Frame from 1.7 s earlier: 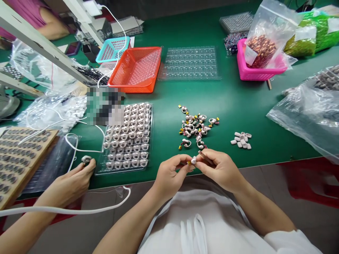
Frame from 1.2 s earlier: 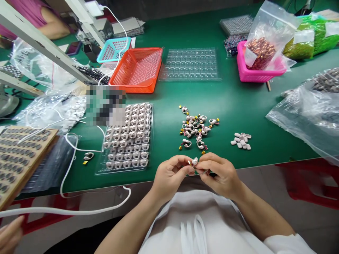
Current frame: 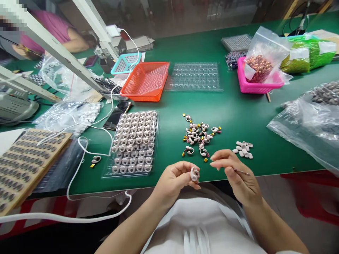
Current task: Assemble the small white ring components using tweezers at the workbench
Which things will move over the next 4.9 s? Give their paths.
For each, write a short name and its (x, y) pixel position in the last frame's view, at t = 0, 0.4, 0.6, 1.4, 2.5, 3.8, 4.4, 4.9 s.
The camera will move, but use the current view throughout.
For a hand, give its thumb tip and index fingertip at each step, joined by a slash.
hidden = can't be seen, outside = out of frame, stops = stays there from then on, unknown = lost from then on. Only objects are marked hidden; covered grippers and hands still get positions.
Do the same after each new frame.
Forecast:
white ring component with yellow flex tab: (194, 174) (190, 169) (189, 168) (190, 169) (191, 174) (201, 176) (202, 179) (199, 177)
metal tweezers: (232, 168) (232, 171) (227, 177) (225, 175) (232, 163) (215, 169) (216, 171) (211, 169)
left hand: (200, 172)/(199, 172) (192, 167)/(192, 164) (190, 166)/(191, 161) (191, 166)/(192, 163) (194, 171)/(195, 171) (201, 174)/(204, 168) (201, 179)/(207, 174) (199, 175)/(202, 170)
right hand: (226, 168)/(212, 166) (235, 174)/(223, 168) (225, 181)/(220, 174) (214, 178)/(212, 171) (229, 161)/(218, 167) (202, 172)/(205, 175) (202, 176)/(208, 176) (201, 178)/(206, 176)

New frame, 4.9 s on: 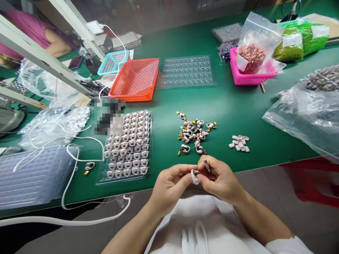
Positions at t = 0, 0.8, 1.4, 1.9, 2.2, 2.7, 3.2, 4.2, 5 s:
white ring component with yellow flex tab: (194, 176) (191, 173) (190, 174) (191, 175) (192, 175) (192, 176) (192, 179) (192, 175) (183, 171)
metal tweezers: (207, 167) (208, 169) (208, 168) (208, 167) (207, 168) (205, 166) (204, 164) (206, 164) (224, 166)
left hand: (194, 175)/(197, 169) (190, 169)/(192, 166) (191, 173)/(192, 168) (192, 174)/(192, 168) (191, 175)/(193, 169) (190, 175)/(191, 169) (192, 178)/(194, 174) (194, 177)/(192, 171) (184, 168)/(184, 166)
right hand: (197, 176)/(202, 175) (196, 175)/(199, 179) (194, 173)/(198, 179) (195, 173)/(197, 179) (195, 172)/(196, 178) (194, 172)/(195, 177) (193, 176)/(195, 171) (193, 172)/(194, 172) (224, 168)/(215, 164)

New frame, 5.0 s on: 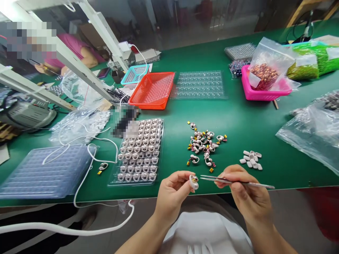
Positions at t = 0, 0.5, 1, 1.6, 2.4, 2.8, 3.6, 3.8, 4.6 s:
white ring component with yellow flex tab: (194, 182) (193, 181) (198, 190) (203, 191) (204, 190) (203, 186) (206, 175) (206, 173) (199, 177)
metal tweezers: (237, 182) (231, 183) (228, 177) (237, 184) (236, 178) (234, 228) hidden hidden hidden
small white plastic cap: hidden hidden hidden hidden hidden hidden hidden (245, 168) (206, 174)
left hand: (195, 179)/(194, 177) (195, 179)/(195, 175) (202, 188)/(201, 186) (206, 189)/(205, 187) (207, 189)/(205, 186) (207, 184)/(206, 184) (208, 174)/(208, 176) (208, 173)/(208, 175) (201, 174)/(201, 176)
right hand: (236, 184)/(227, 179) (226, 187)/(223, 182) (228, 177)/(222, 178) (229, 187)/(223, 190) (232, 183)/(227, 185) (226, 217)/(216, 218) (265, 155)/(258, 156) (248, 171)/(244, 170) (207, 180)/(207, 178)

